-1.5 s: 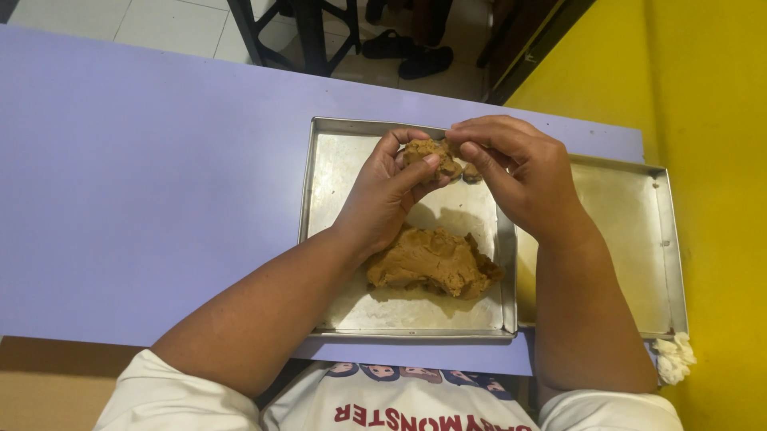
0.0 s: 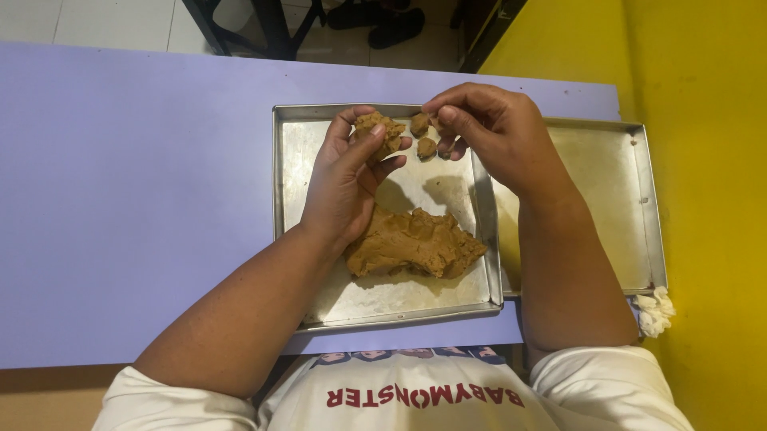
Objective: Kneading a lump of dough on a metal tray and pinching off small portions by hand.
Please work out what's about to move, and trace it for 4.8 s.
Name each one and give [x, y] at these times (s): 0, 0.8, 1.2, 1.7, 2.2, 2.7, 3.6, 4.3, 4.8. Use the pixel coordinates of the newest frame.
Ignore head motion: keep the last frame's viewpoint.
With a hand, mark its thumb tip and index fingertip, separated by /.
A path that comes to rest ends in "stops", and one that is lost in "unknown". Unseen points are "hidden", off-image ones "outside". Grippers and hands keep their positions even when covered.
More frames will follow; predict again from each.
handful of brown dough: [378, 132] [380, 126] [392, 137] [394, 135] [390, 133] [374, 126] [391, 124] [398, 136] [389, 133]
left hand: [381, 129]/[369, 114] [377, 130]/[370, 109] [401, 139]/[392, 116] [404, 144]/[389, 130] [392, 135]/[379, 121] [375, 125]/[359, 115] [387, 130]/[374, 115] [402, 141]/[396, 124] [391, 133]/[381, 121]
right hand: [440, 110]/[427, 110] [438, 110]/[423, 88] [399, 178]/[388, 118] [406, 154]/[409, 134] [439, 125]/[436, 97] [434, 131]/[424, 91] [409, 133]/[402, 90] [399, 157]/[406, 130] [435, 126]/[430, 86]

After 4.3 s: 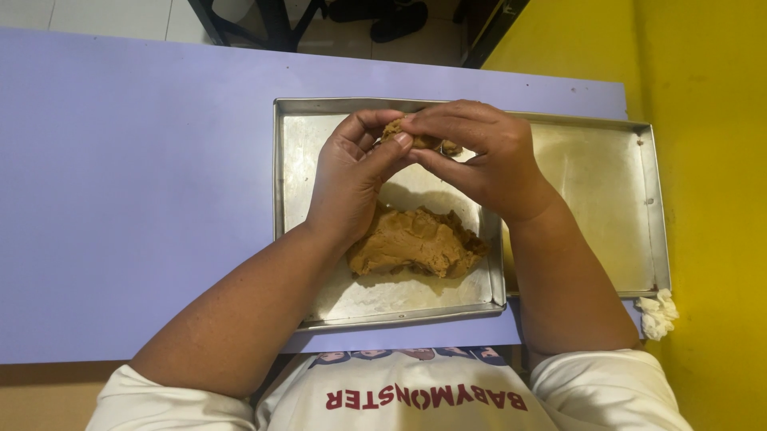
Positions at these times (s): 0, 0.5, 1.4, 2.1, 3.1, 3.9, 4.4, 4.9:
handful of brown dough: [401, 132] [392, 129] [375, 111] [397, 121] [404, 131] [382, 118] [374, 112] hidden
small brown dough piece: hidden [443, 115] [440, 118] [408, 143] [408, 143] [408, 143] hidden hidden
left hand: [406, 138]/[399, 120] [395, 129]/[385, 116] [366, 114]/[365, 91] [391, 124]/[386, 109] [400, 131]/[400, 118] [364, 112]/[367, 104] [359, 114]/[361, 96] [396, 131]/[381, 111]
right hand: [403, 153]/[410, 126] [440, 122]/[436, 80] [440, 108]/[426, 101] [433, 104]/[417, 81] [434, 127]/[426, 91] [430, 121]/[426, 111] [396, 111]/[389, 96] [404, 152]/[394, 117]

